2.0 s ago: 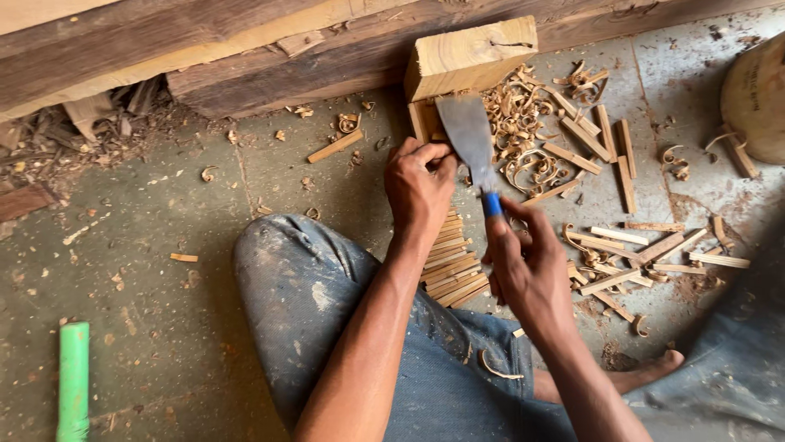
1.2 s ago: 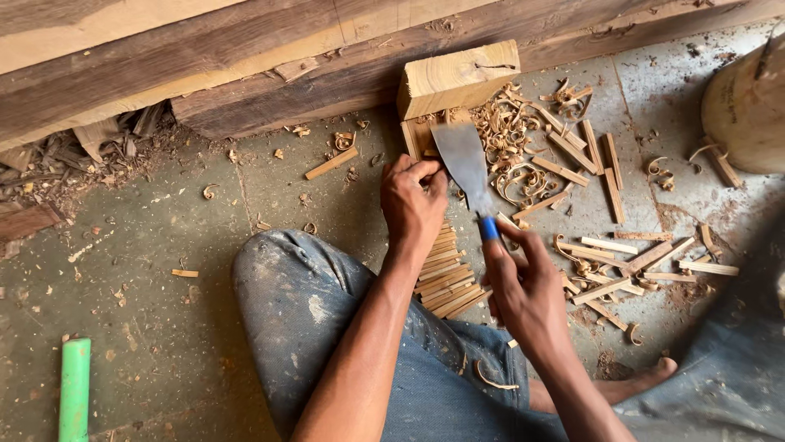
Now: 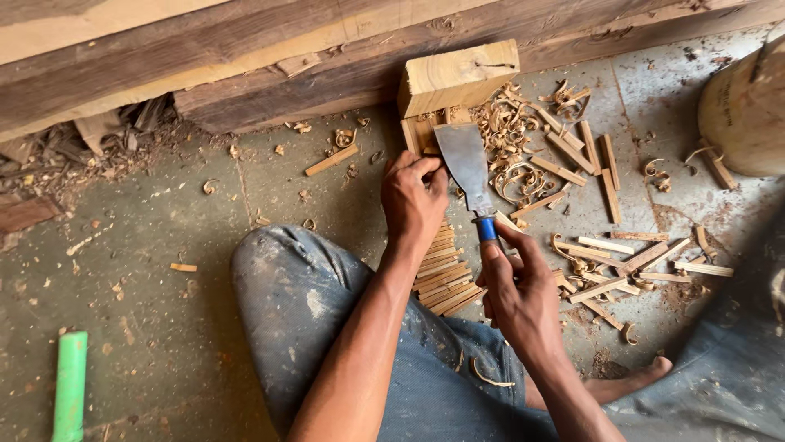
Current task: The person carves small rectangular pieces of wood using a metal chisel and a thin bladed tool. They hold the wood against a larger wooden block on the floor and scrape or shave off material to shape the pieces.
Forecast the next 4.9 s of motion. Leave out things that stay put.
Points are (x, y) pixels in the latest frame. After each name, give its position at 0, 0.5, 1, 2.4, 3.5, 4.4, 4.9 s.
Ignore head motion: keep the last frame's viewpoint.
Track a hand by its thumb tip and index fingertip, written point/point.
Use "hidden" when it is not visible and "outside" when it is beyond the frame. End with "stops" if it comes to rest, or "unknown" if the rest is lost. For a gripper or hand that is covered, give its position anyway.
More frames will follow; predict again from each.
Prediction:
wide chisel with blue collar: (486, 228) (482, 211) (481, 213) (484, 218) (484, 220) (485, 213) (485, 212)

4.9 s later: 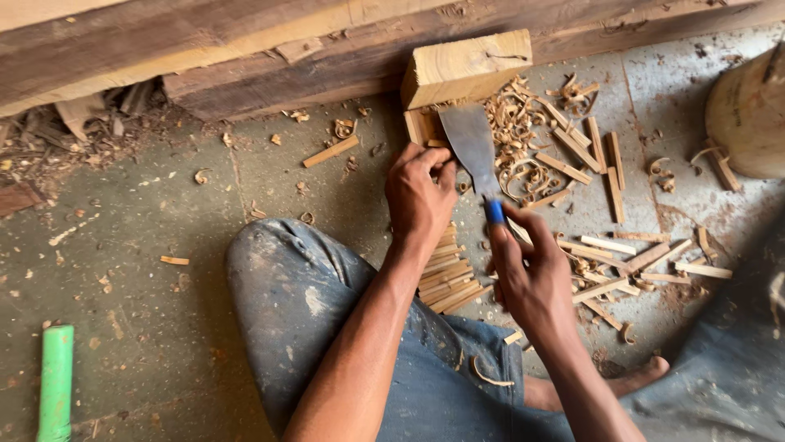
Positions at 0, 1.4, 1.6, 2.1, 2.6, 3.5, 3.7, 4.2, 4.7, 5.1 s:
right hand: (500, 236)/(502, 214) (499, 237)/(502, 218) (496, 236)/(498, 217) (505, 237)/(511, 218) (500, 228)/(505, 210) (497, 227)/(502, 208) (500, 239)/(506, 216) (508, 246)/(518, 219) stops

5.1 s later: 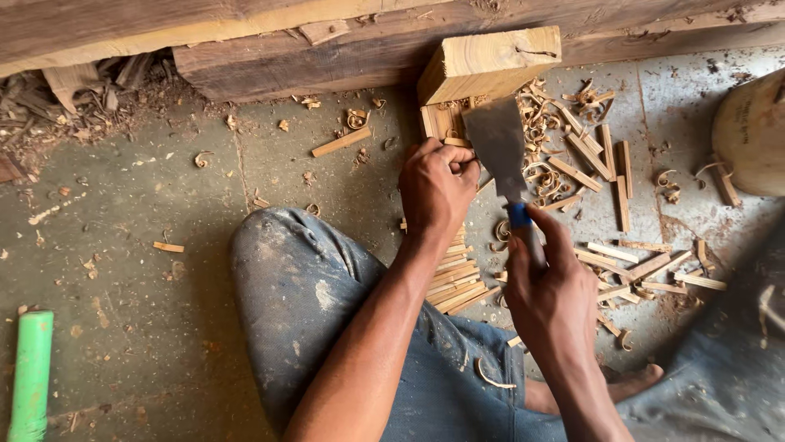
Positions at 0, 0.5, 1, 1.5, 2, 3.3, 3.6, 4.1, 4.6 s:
small pale shaved wood stick: hidden hidden (473, 122) hidden hidden hidden hidden (466, 136) (464, 135)
right hand: (517, 244)/(534, 213) (510, 230)/(526, 195) (508, 247)/(525, 211) (510, 245)/(524, 214) (506, 232)/(517, 206) (513, 233)/(522, 204) (513, 226)/(519, 200) (516, 239)/(525, 210) (517, 240)/(526, 212)

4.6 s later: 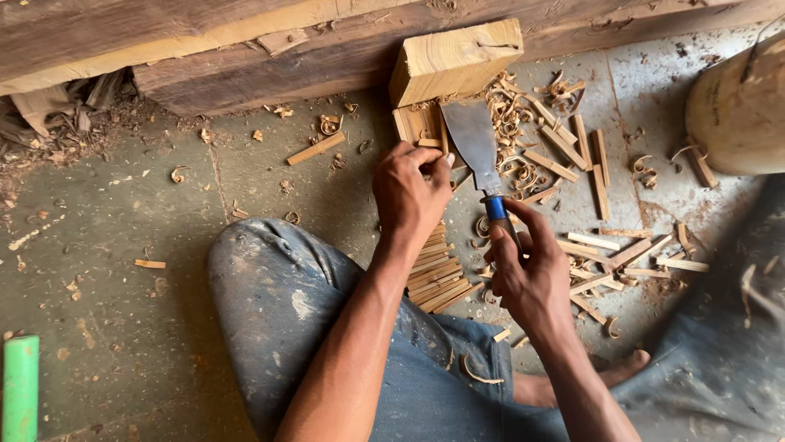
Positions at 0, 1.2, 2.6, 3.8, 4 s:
wide chisel with blue collar: (494, 207) (486, 205) (581, 253) (623, 269) (623, 269)
small pale shaved wood stick: (444, 135) (445, 134) (469, 172) (624, 285) (639, 284)
left hand: (439, 164)/(437, 161) (440, 160)/(437, 159) (453, 211)/(447, 206) (634, 275)/(610, 254) (661, 288)/(643, 266)
right hand: (499, 236)/(508, 207) (490, 227)/(500, 204) (579, 275)/(587, 258) (639, 322)/(639, 315) (642, 316)/(643, 322)

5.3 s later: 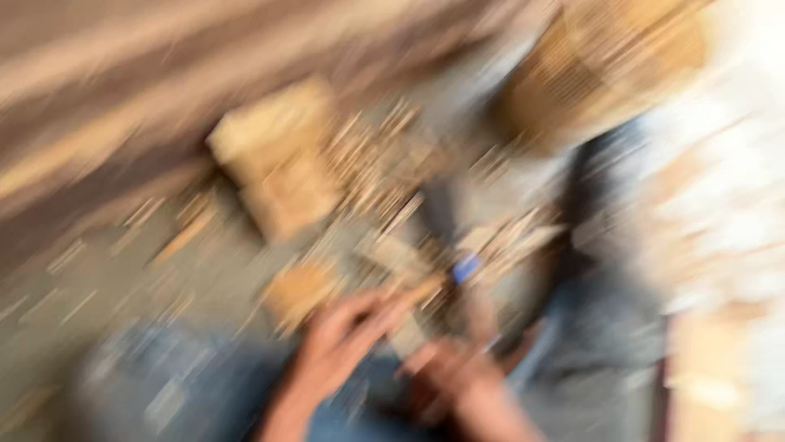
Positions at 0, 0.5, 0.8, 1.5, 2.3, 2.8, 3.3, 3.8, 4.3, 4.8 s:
small pale shaved wood stick: (415, 295) (410, 349) (408, 378) (403, 436) (349, 400) (272, 351) (263, 346) (307, 326) (294, 332) (281, 338)
small tan wood stick: (261, 339) (261, 339) (261, 339) (261, 339) (261, 339) (261, 339) (260, 337) (263, 340) (259, 320) (261, 323)
right hand: (446, 332)/(436, 348) (523, 204)/(498, 213) (498, 217)/(475, 225) (410, 438)/outside (350, 415)/(357, 411) (278, 350)/(270, 344) (273, 347)/(266, 341) (308, 337)/(310, 321) (266, 335)/(273, 320) (361, 352)/(370, 345)

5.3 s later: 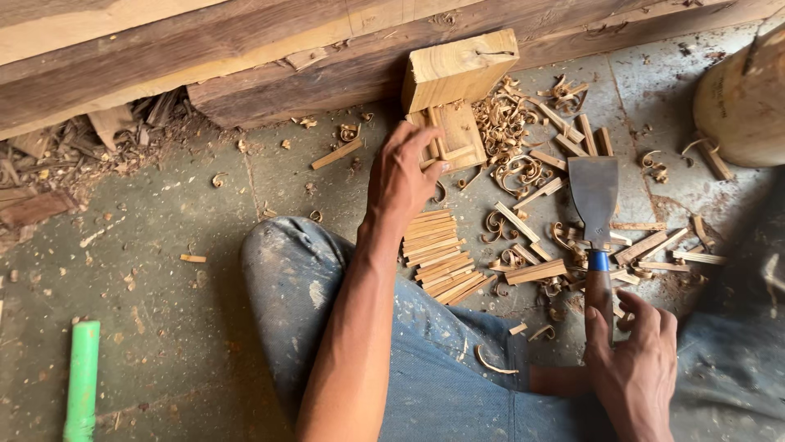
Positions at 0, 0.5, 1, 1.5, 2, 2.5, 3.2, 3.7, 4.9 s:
wide chisel with blue collar: (599, 260) (603, 269) (527, 265) (508, 253) (503, 240) (508, 230) (502, 239) (511, 252) (492, 216)
small pale shaved wood stick: (449, 156) (456, 155) (463, 152) (461, 146) hidden hidden hidden (462, 146) hidden
left hand: (441, 164)/(438, 129) (457, 165)/(411, 131) (449, 160)/(415, 131) (442, 168)/(415, 131) (430, 174)/(412, 133) (439, 170)/(415, 131) (441, 164)/(412, 127) (442, 167)/(415, 134) (441, 170)/(413, 135)
right hand: (593, 316)/(627, 297) (586, 317)/(610, 305) (527, 314)/(535, 282) (516, 293)/(524, 253) (514, 277)/(522, 247) (517, 265)/(523, 237) (508, 264)/(516, 239) (518, 283)/(525, 257) (498, 247)/(504, 224)

